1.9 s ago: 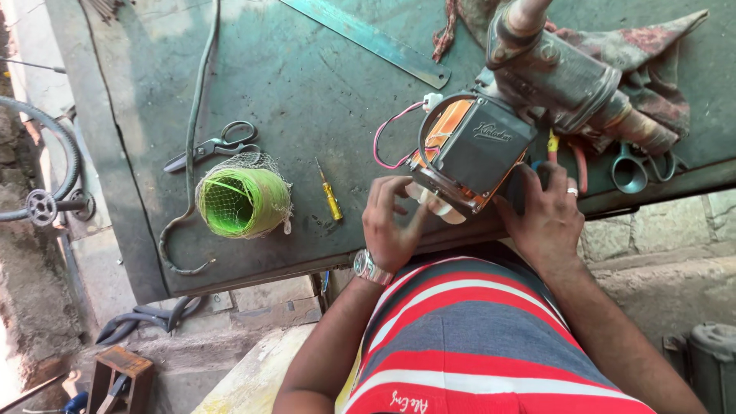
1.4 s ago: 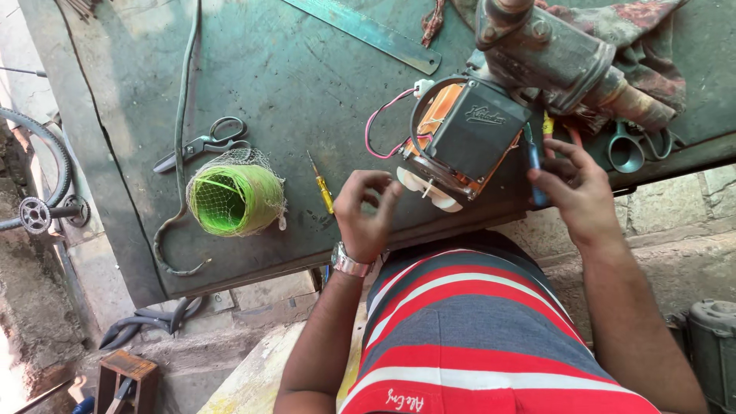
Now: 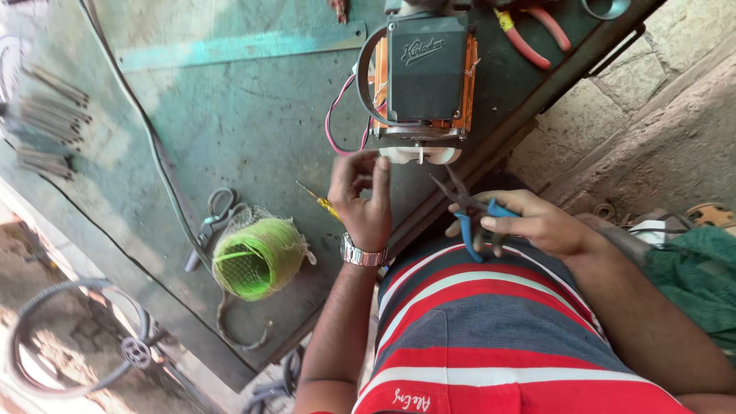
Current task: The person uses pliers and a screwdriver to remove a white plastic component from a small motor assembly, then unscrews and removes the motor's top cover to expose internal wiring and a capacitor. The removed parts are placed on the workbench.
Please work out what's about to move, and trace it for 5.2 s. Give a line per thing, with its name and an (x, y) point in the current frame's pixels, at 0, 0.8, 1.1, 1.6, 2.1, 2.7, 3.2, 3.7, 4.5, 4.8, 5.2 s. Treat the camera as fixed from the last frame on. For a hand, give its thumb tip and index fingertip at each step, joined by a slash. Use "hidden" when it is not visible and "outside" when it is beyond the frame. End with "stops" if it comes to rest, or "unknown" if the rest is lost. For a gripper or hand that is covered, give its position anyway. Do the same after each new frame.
blue-handled needle-nose pliers: (471, 210) (431, 218) (432, 220) (433, 229) (433, 222) (442, 226) (439, 225) (444, 219) (484, 214) (477, 218) (473, 208)
left hand: (384, 160)/(375, 154) (388, 155)/(388, 154) (388, 155)/(388, 155) (388, 159)/(386, 160) (391, 161)/(389, 166) (393, 161)/(390, 167) (393, 163)/(390, 166) (395, 162)/(392, 166) (394, 160)/(392, 164) (400, 158)/(398, 165) (386, 154)/(396, 166)
right hand: (487, 220)/(457, 211) (442, 228)/(417, 216) (437, 229)/(414, 217) (439, 237)/(414, 224) (442, 230)/(417, 222) (447, 224)/(422, 219) (447, 231)/(420, 214) (450, 222)/(423, 208) (481, 228)/(460, 210) (474, 247)/(475, 182) (470, 229)/(462, 183)

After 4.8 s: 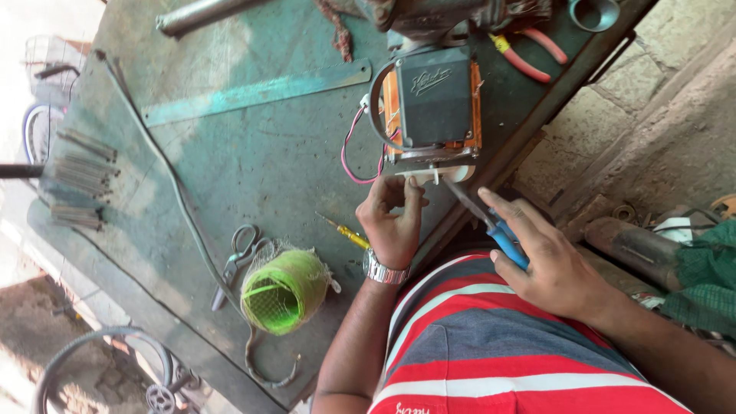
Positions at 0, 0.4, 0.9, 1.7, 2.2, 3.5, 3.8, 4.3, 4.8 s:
blue-handled needle-nose pliers: (495, 228) (489, 219) (619, 45) (599, 117) (536, 199) (531, 210) (535, 206) (533, 207) (527, 211)
black and orange pump motor with white fan: (432, 103) (432, 103) (432, 105) (456, 102) (459, 101) stops
left hand: (412, 179)/(410, 186) (397, 177)/(408, 188) (394, 175)/(405, 188) (449, 176)/(453, 193) (457, 173)/(453, 194) stops
right hand: (496, 257)/(487, 193) (489, 240)/(475, 196) (583, 33)/(601, 21) (570, 143)/(570, 66) (534, 217)/(523, 176) (522, 218)/(518, 176) (529, 217)/(523, 172) (521, 223)/(513, 177) (525, 227)/(514, 185)

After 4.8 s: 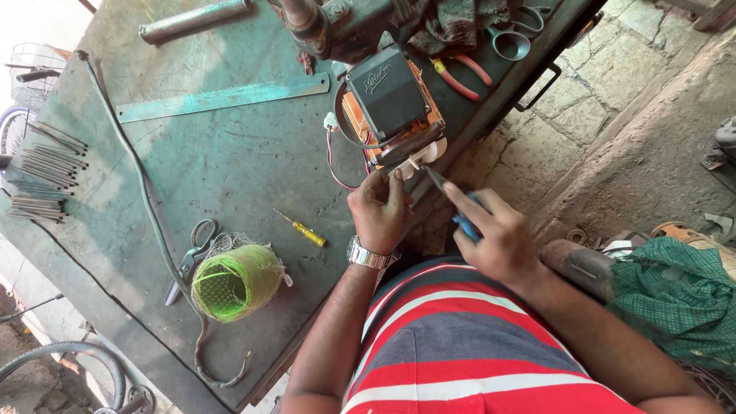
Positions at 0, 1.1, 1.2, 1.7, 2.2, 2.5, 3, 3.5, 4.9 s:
blue-handled needle-nose pliers: (460, 210) (479, 198) (493, 174) (432, 71) (426, 70) (426, 70) hidden hidden hidden
red and yellow combination pliers: (454, 70) (454, 70) (454, 70) (449, 65) (445, 60) (469, 66) (512, 154) (521, 145) (470, 207)
left hand: (399, 172)/(399, 192) (399, 171)/(399, 192) (398, 172)/(398, 192) (395, 174)/(395, 185) (393, 168)/(397, 180) (389, 167)/(396, 176) (411, 186)/(405, 190) (416, 191)/(408, 184) (417, 195)/(405, 178)
right hand: (461, 226)/(447, 186) (476, 205)/(472, 161) (483, 189)/(493, 139) (438, 79)/(430, 60) (451, 88)/(452, 35) (476, 59)/(462, 59) (525, 198)/(499, 145) (533, 170)/(502, 143) (470, 222)/(463, 183)

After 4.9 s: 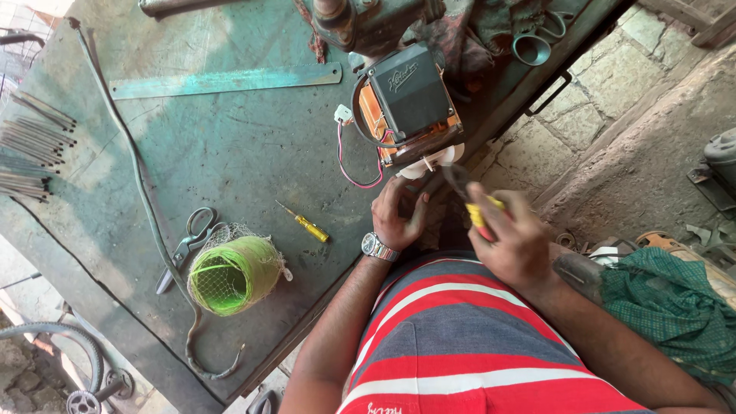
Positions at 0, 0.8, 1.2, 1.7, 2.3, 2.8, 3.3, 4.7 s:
red and yellow combination pliers: (478, 210) (476, 214) (488, 217) (469, 208) (499, 213) (496, 217) (465, 210) (468, 212)
right hand: (475, 225)/(473, 186) (470, 227)/(478, 188) (472, 225)/(491, 187) (462, 229)/(465, 184) (473, 223)/(501, 183) (474, 230)/(516, 189) (461, 244)/(473, 185) (463, 242)/(482, 199)

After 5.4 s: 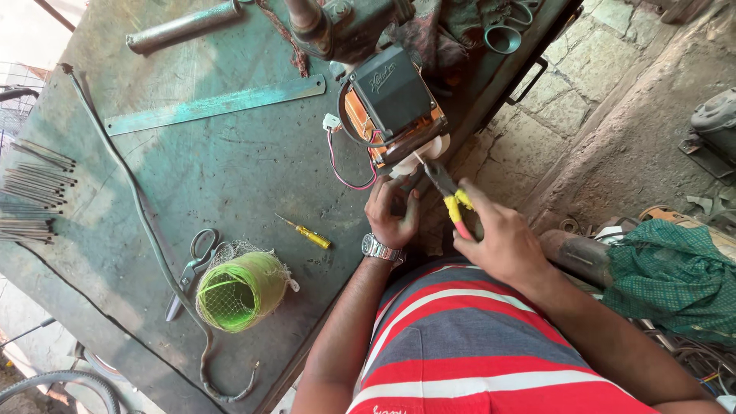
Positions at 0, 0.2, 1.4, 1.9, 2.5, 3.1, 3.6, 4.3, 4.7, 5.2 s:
red and yellow combination pliers: (457, 202) (485, 195) (465, 200) (466, 200) (465, 209) (463, 207) (476, 203) (457, 204) (457, 206) (471, 206)
right hand: (455, 237)/(465, 179) (469, 227)/(499, 168) (454, 241)/(474, 181) (455, 246)/(469, 188) (441, 238)/(460, 184) (454, 257)/(457, 198) (464, 254)/(479, 187) (451, 246)/(454, 193) (450, 245)/(458, 187) (463, 245)/(480, 178)

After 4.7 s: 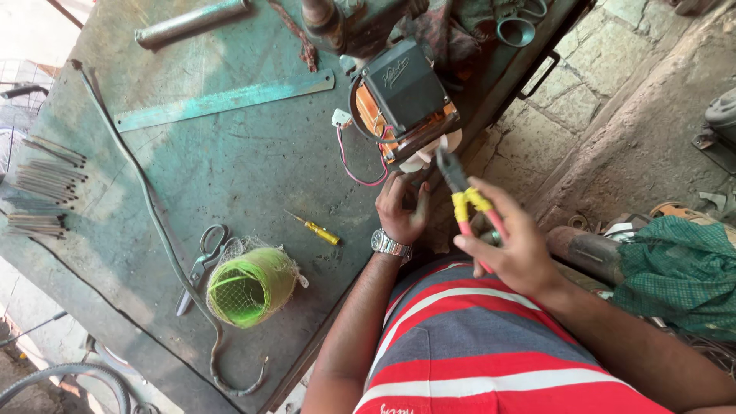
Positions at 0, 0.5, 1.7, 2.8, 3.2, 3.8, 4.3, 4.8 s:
red and yellow combination pliers: (468, 202) (482, 203) (489, 197) (485, 181) (488, 184) (515, 150) (505, 140) (495, 139)
left hand: (423, 183)/(416, 176) (417, 183)/(416, 174) (404, 188)/(404, 172) (413, 187)/(408, 178) (438, 184)/(416, 172) (431, 156)/(424, 140) (422, 163)/(407, 155) (418, 160)/(415, 155)
right hand: (461, 242)/(469, 184) (474, 242)/(491, 174) (499, 205)/(471, 203) (499, 186)/(478, 198) (507, 201)/(487, 203) (516, 167)/(524, 172) (524, 152)/(502, 118) (530, 136)/(486, 113)

